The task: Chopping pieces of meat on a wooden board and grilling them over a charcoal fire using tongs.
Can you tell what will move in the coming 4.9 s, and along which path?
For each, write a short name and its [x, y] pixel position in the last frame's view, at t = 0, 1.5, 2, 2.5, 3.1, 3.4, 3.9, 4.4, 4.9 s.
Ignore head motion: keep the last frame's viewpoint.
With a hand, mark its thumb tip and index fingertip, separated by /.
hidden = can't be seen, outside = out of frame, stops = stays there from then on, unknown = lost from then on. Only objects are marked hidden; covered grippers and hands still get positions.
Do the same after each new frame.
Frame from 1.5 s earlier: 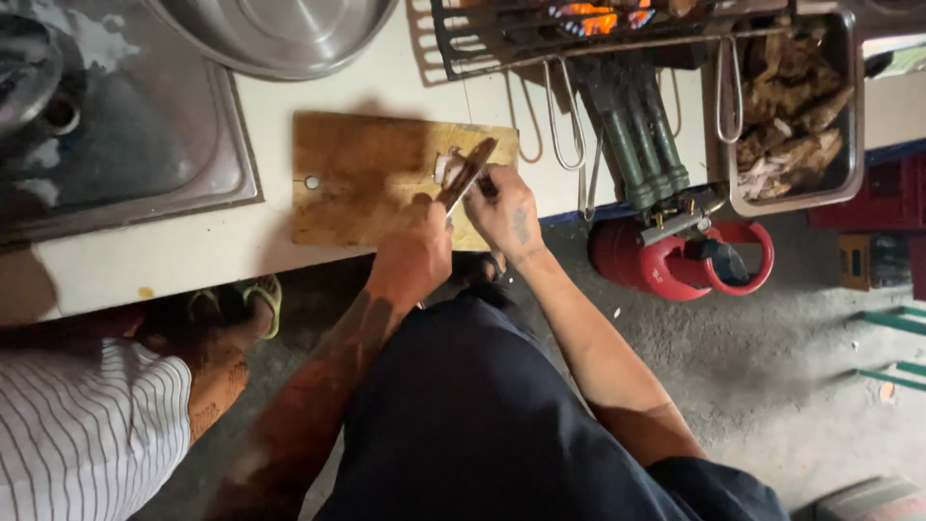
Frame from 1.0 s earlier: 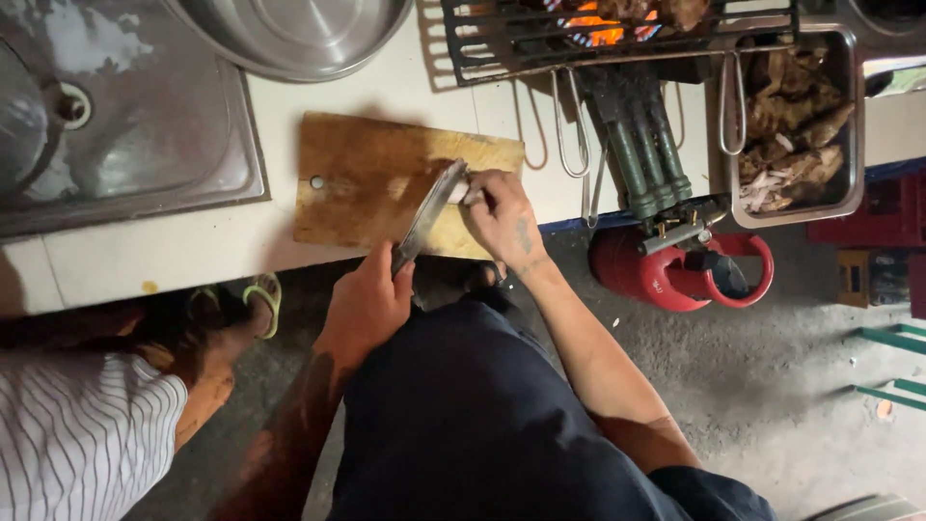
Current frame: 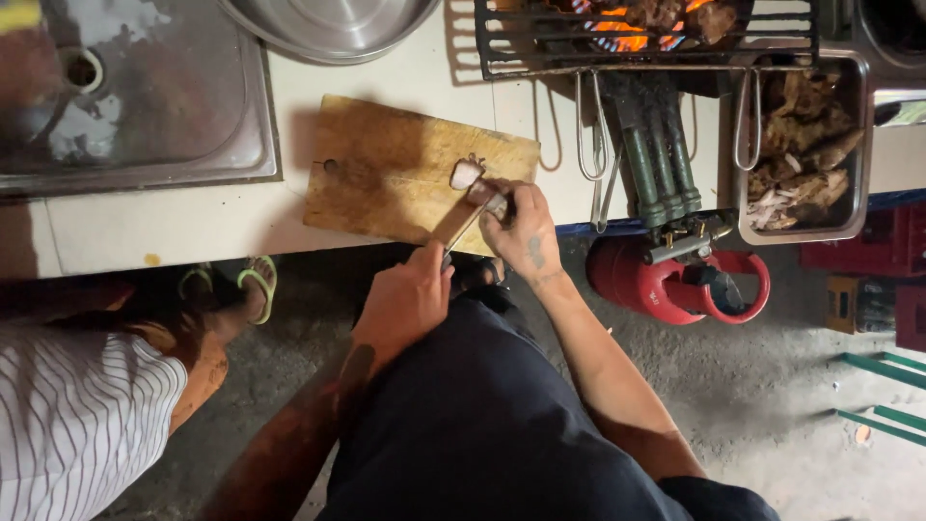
steel cleaver with black handle: [464, 227] [450, 204] [440, 194] [443, 194] [456, 192] [449, 195] [462, 189] [425, 198] [376, 197]
chunk of grilled pork: [485, 194] [466, 184] [460, 191] [457, 188] stops
left hand: [452, 273]/[439, 250] [437, 261]/[423, 246] [431, 256]/[417, 237] [433, 253]/[418, 234] [443, 248]/[431, 235] [434, 258]/[419, 241] [449, 246]/[436, 233] [412, 251]/[393, 228] [367, 242]/[354, 239]
right hand: [484, 216]/[502, 193] [459, 205]/[473, 193] [451, 207]/[467, 181] [450, 207]/[469, 186] [450, 210]/[472, 188] [451, 215]/[474, 184] [461, 203]/[475, 191] [481, 194]/[487, 185] [489, 192]/[495, 157]

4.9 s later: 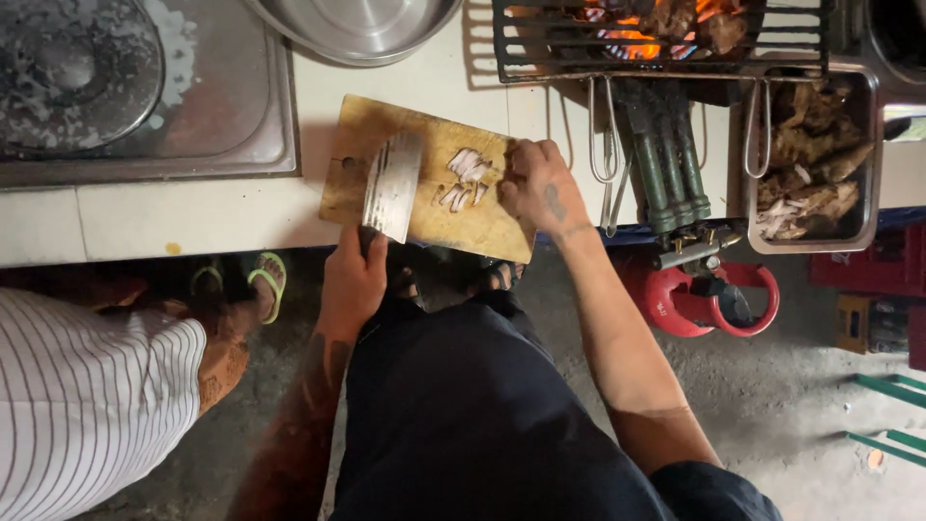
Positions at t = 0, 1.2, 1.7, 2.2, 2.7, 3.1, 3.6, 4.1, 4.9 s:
steel cleaver with black handle: [391, 191] [414, 188] [427, 206] [678, 153] [848, 188] [868, 188] [828, 175] [449, 198] [484, 211]
chunk of grilled pork: [464, 179] [464, 180] [447, 176] [692, 151] [804, 196] [779, 210] stops
small browned piece of pork: hidden hidden [531, 183] [531, 183] [531, 183] [531, 183] [531, 183] [514, 201] [501, 186]
left hand: [381, 234]/[368, 232] [405, 230]/[391, 224] [418, 235]/[411, 242] [651, 224]/[637, 189] [827, 208]/[808, 187] [832, 212]/[822, 193] [772, 257]/[740, 225] [449, 251]/[428, 233] [470, 268]/[459, 240]
right hand: [501, 190]/[508, 157] [472, 216]/[482, 155] [442, 205]/[454, 151] [681, 179]/[729, 131] [812, 201]/[831, 182] [821, 212]/[830, 212] [764, 248]/[766, 227] [520, 194]/[514, 176] [496, 194]/[501, 179]

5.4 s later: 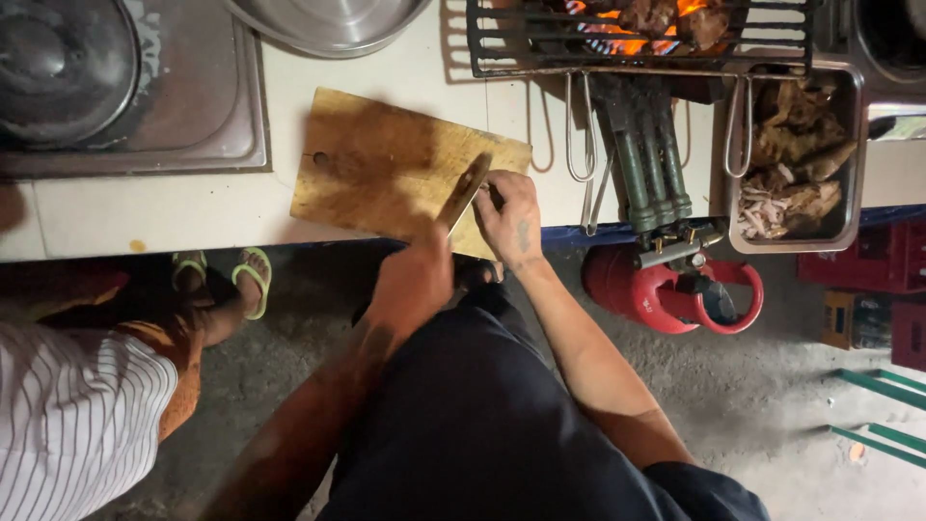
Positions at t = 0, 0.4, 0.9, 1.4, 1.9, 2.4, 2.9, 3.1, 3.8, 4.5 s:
steel cleaver with black handle: [464, 195] [463, 209] [473, 199] [450, 221] [452, 211] [453, 228] [453, 224] [459, 219] [435, 212] [429, 203]
small browned piece of pork: [485, 191] [487, 198] [489, 197] [478, 196] [470, 194] [473, 196] [471, 195] [471, 194] [457, 193] [451, 191]
left hand: [448, 252]/[441, 231] [448, 268]/[436, 238] [454, 259]/[449, 239] [423, 283]/[413, 264] [435, 270]/[424, 246] [432, 288]/[423, 265] [436, 281]/[428, 266] [441, 276]/[433, 260] [412, 266]/[403, 241] [414, 269]/[401, 250]
right hand: [474, 193]/[480, 183] [478, 197]/[484, 185] [477, 193]/[484, 187] [473, 196]/[480, 188] [472, 204]/[477, 193] [476, 204]/[480, 195] [472, 201]/[477, 196] [476, 207]/[483, 198] [449, 202]/[457, 200] [445, 202]/[449, 191]

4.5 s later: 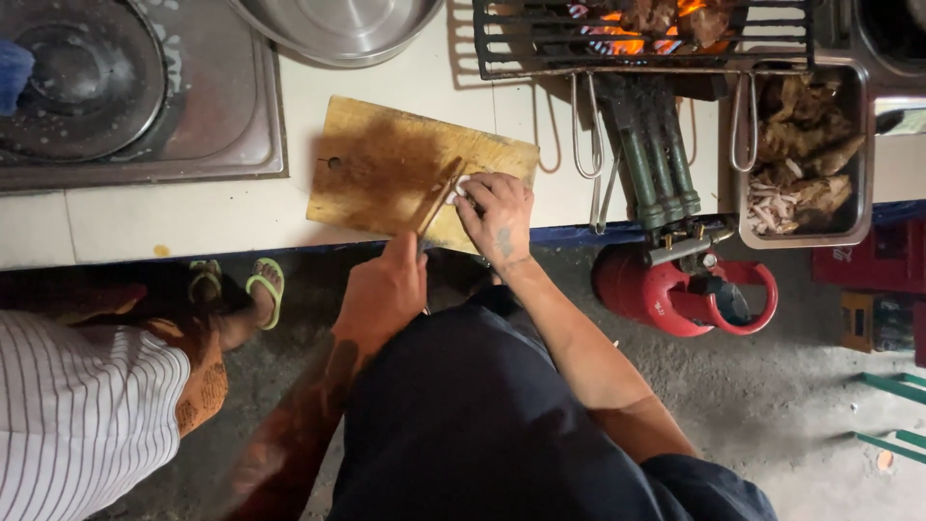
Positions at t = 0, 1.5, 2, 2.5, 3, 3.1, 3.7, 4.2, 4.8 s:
steel cleaver with black handle: [440, 200] [432, 213] [439, 208] [466, 196] [451, 221] [457, 214] [465, 217] [452, 213] [463, 203]
left hand: [426, 264]/[413, 246] [421, 269]/[411, 252] [422, 274]/[410, 247] [451, 252]/[443, 239] [433, 276]/[425, 262] [443, 270]/[435, 256] [445, 274]/[435, 256] [432, 274]/[420, 257] [441, 269]/[431, 251]
right hand: [455, 200]/[458, 189] [454, 198]/[461, 184] [468, 202]/[478, 189] [472, 201]/[479, 203] [473, 204]/[479, 198] [472, 204]/[480, 203] [475, 208]/[484, 199] stops

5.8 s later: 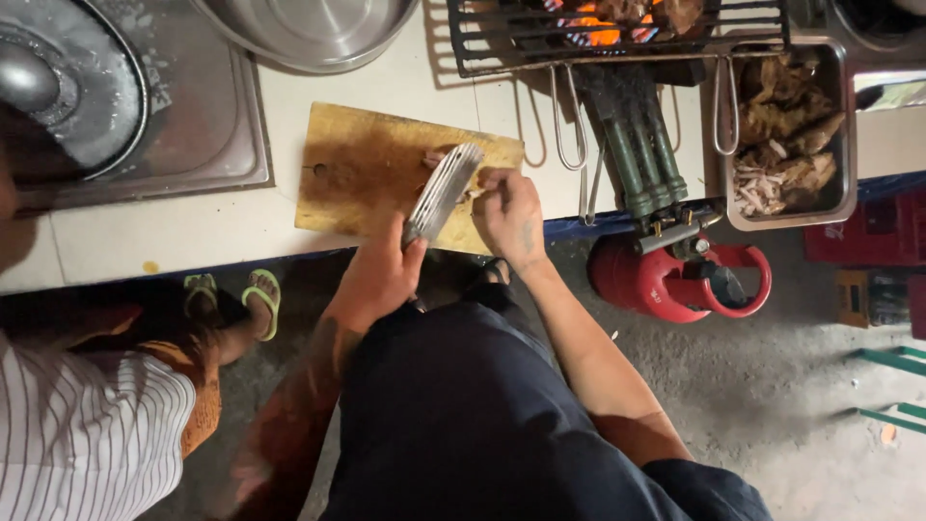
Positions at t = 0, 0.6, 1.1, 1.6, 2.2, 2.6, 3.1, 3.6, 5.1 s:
steel cleaver with black handle: [441, 194] [403, 167] [383, 220] [436, 223] [799, 147] [881, 149] [906, 156] outside [507, 133]
small browned piece of pork: [460, 177] [446, 182] [453, 188] [442, 197] [775, 139] [799, 180] [778, 185] stops
metal tongs: [587, 185] [587, 185] [587, 185] [587, 185] hidden hidden hidden hidden [599, 230]
left hand: [421, 242]/[410, 217] [399, 228]/[391, 208] [387, 264]/[375, 259] [443, 257]/[441, 261] [747, 197]/[711, 177] [811, 182]/[794, 163] [819, 193]/[805, 169] [820, 204]/[807, 180] [623, 269]/[613, 262]
right hand: [488, 190]/[485, 180] [474, 183]/[469, 174] [472, 219]/[468, 152] [442, 225]/[429, 172] [754, 172]/[794, 116] [805, 189]/[811, 175] [841, 176]/[854, 155] outside [808, 206]/[812, 199]

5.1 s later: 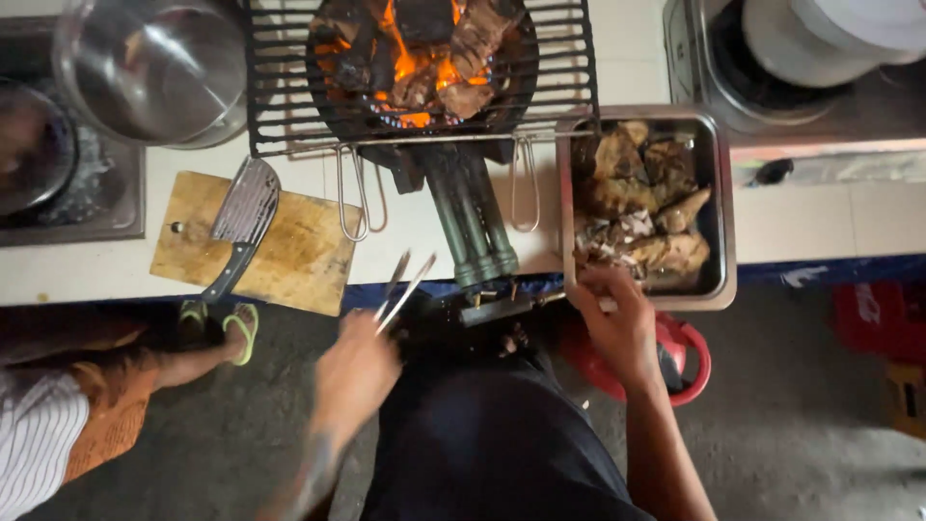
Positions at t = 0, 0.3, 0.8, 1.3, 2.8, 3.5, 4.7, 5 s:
metal tongs: [399, 295] [319, 193] [341, 82] [287, 55] [408, 101] [411, 105] [362, 90] [350, 101]
small oblong chunk of charred meat: [414, 90] [414, 90] [414, 90] [414, 90] [414, 90] [414, 90] [397, 73] [400, 75]
left hand: [380, 337]/[379, 329] [298, 240]/[287, 218] [307, 103]/[299, 82] [247, 86]/[242, 65] [371, 117]/[374, 109] [376, 131]/[376, 110] [329, 124]/[332, 117] [320, 137]/[326, 128]
right hand: [574, 290]/[580, 283] [599, 318]/[598, 311] [589, 336]/[593, 327] [582, 335]/[591, 323] [562, 319]/[573, 306] [550, 313]/[559, 300] [536, 315]/[546, 302] [531, 287]/[539, 274]

